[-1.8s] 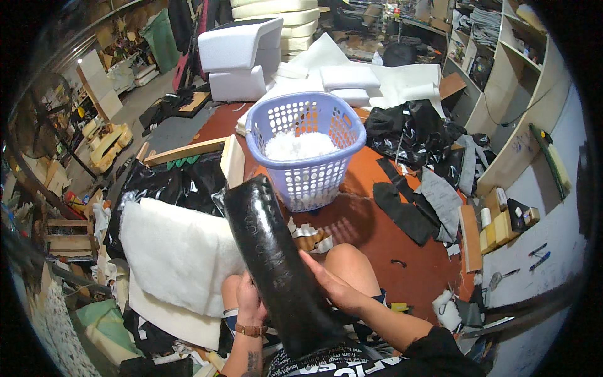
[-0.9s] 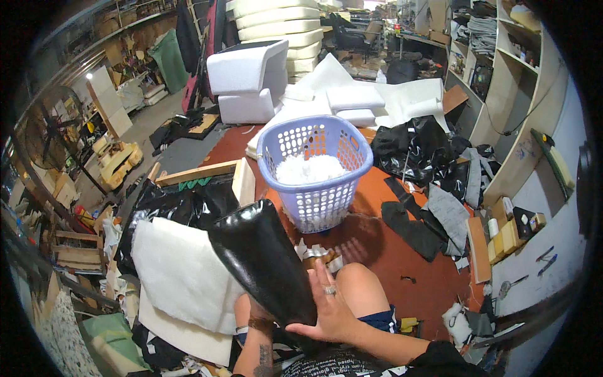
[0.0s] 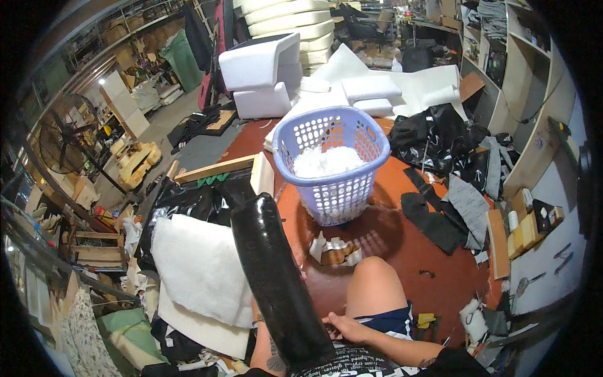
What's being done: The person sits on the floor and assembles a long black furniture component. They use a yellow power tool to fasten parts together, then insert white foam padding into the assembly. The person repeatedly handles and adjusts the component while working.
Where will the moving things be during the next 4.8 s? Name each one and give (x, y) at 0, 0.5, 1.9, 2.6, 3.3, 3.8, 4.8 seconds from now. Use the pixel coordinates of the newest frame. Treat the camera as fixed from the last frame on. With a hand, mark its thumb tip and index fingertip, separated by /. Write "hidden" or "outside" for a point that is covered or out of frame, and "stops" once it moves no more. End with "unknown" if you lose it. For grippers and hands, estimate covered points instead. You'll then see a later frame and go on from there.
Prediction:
long black upholstered panel: (278, 281) (290, 281) (307, 269) (319, 263) (309, 280) (345, 299) (368, 279)
left hand: (251, 274)/(272, 266) (259, 271)/(276, 264) (277, 277)/(298, 269) (325, 293)/(296, 263) (253, 312)/(255, 286) (307, 362)/(294, 318) (353, 342)/(325, 300)
right hand: (328, 314)/(319, 324) (334, 301)/(323, 312) (336, 301)/(319, 283) (346, 283)/(329, 276) (375, 277)/(345, 242) (372, 309)/(336, 277) (375, 312)/(336, 286)

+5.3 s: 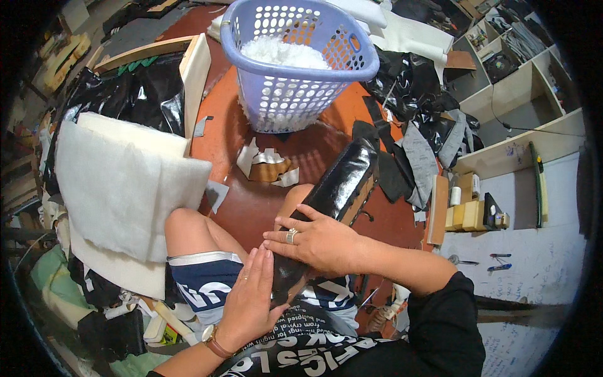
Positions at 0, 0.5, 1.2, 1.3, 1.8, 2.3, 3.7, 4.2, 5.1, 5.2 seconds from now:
yellow pneumatic staple gun: (358, 280) (358, 280) (358, 280) (358, 280) (358, 280) (358, 280) (358, 280) (371, 259) (332, 312) (331, 310)
left hand: (284, 307)/(266, 250) (278, 308)/(281, 267) (291, 313)/(301, 285) (290, 308)/(303, 279) (299, 314)/(308, 284) (290, 259)/(297, 228) (282, 281)/(283, 245) (287, 282)/(274, 243) (290, 286)/(282, 246) (290, 284)/(281, 245)
right hand: (304, 262)/(267, 242) (307, 263)/(270, 258) (325, 278)/(296, 277) (326, 268)/(295, 272) (329, 278)/(305, 277) (315, 280)/(299, 277) (355, 252)/(363, 246) (358, 273)/(360, 269) (336, 324)/(327, 293) (336, 323)/(327, 294)

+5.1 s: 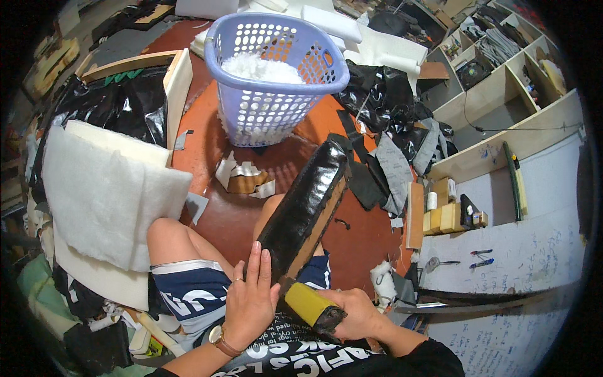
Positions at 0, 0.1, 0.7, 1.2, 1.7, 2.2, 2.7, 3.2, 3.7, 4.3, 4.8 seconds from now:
long black upholstered panel: (301, 215) (299, 216) (297, 227) (292, 227) (298, 223) (304, 219) (304, 217) (297, 220) (302, 217) (283, 219) (300, 247)
yellow pneumatic staple gun: (311, 305) (309, 304) (332, 276) (328, 270) (325, 276) (328, 275) (323, 276) (313, 276) (307, 289) (358, 258) (341, 283)
left hand: (271, 290)/(261, 250) (270, 288)/(260, 249) (261, 240)/(261, 220) (269, 239)/(276, 214) (279, 260)/(288, 232) (281, 262)/(285, 225) (280, 263)/(277, 224) (266, 271)/(264, 229) (272, 273)/(268, 230) (267, 310)/(237, 250) (264, 325)/(250, 264)
right hand: (319, 324)/(307, 294) (318, 324)/(308, 296) (328, 298)/(324, 283) (329, 297)/(323, 280) (325, 301)/(324, 284) (323, 299)/(320, 281) (323, 301)/(320, 276) (316, 301)/(313, 280) (314, 309)/(311, 288) (352, 274)/(359, 262) (371, 222)/(388, 199)

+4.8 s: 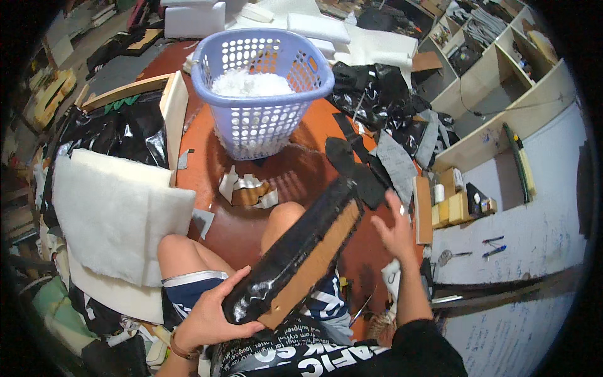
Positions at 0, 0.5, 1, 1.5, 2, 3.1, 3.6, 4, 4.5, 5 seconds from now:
long black upholstered panel: (295, 253) (286, 265) (288, 262) (284, 262) (297, 255) (281, 225) (290, 222) stops
left hand: (264, 329)/(249, 273) (258, 344)/(235, 284) (251, 335)/(222, 285) (248, 332)/(238, 312) (240, 281)/(248, 259) (243, 261)/(251, 250) (270, 298)/(257, 263) (283, 307)/(256, 270) (241, 278)/(252, 255) (270, 297)/(262, 266)
right hand: (370, 221)/(385, 196) (298, 307)/(256, 260) (266, 324)/(223, 294) (262, 321)/(231, 313) (268, 316)/(244, 306) (280, 311)/(265, 295) (282, 302)/(266, 289) (288, 303)/(275, 294) (282, 303)/(275, 295) (281, 304)/(278, 297)

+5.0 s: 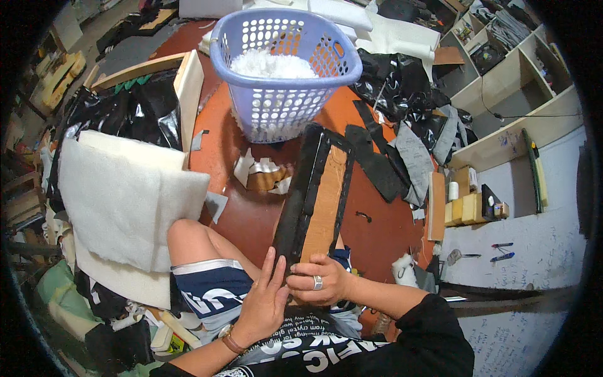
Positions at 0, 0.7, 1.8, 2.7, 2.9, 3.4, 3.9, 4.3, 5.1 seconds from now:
long black upholstered panel: (312, 212) (313, 215) (319, 215) (310, 226) (308, 222) (311, 221) stops
yellow pneumatic staple gun: hidden (353, 277) (356, 294) (353, 288) (353, 288) (341, 315) (332, 319) (338, 315) (388, 228)
left hand: (286, 289)/(281, 257) (293, 293)/(278, 254) (305, 294)/(286, 255) (298, 326)/(274, 273) (295, 325)/(286, 282) (296, 324)/(302, 296) (294, 316)/(283, 279) unknown
right hand: (297, 297)/(295, 290) (343, 287)/(349, 287) (363, 318)/(354, 292) (351, 311)/(346, 294) (350, 312)/(343, 295) (358, 332)/(338, 305) (354, 329)/(335, 307) (356, 324)/(336, 300) (379, 251)/(381, 237)

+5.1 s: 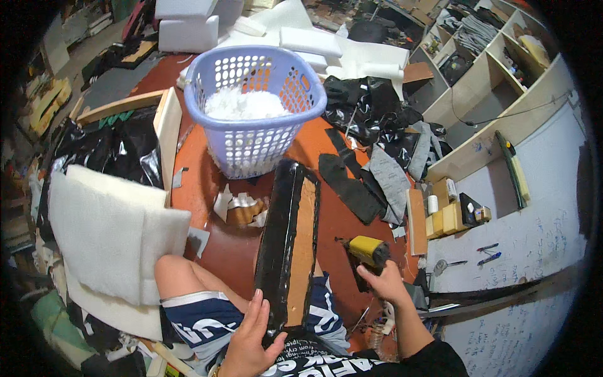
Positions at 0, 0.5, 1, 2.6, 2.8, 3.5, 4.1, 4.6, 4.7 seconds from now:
long black upholstered panel: (287, 247) (308, 250) (242, 279) (251, 281) (245, 290) (240, 297) (245, 303) (250, 304) (250, 304)
yellow pneumatic staple gun: (367, 251) (339, 297) stops
left hand: (283, 338)/(268, 300) (264, 330)/(276, 295) (230, 331)/(203, 285) (190, 309)/(178, 294) (178, 312)/(173, 303) (152, 307)/(162, 303) (236, 301)/(231, 297) (176, 300)/(181, 313) (169, 300)/(178, 313)
right hand: (359, 273)/(361, 260) (366, 216)/(360, 215) (297, 250)/(307, 226) (329, 221)/(316, 225) (318, 224)/(300, 235) (310, 259)/(297, 243) (233, 315)/(225, 279) (287, 258)/(304, 266) (300, 252)/(308, 263)

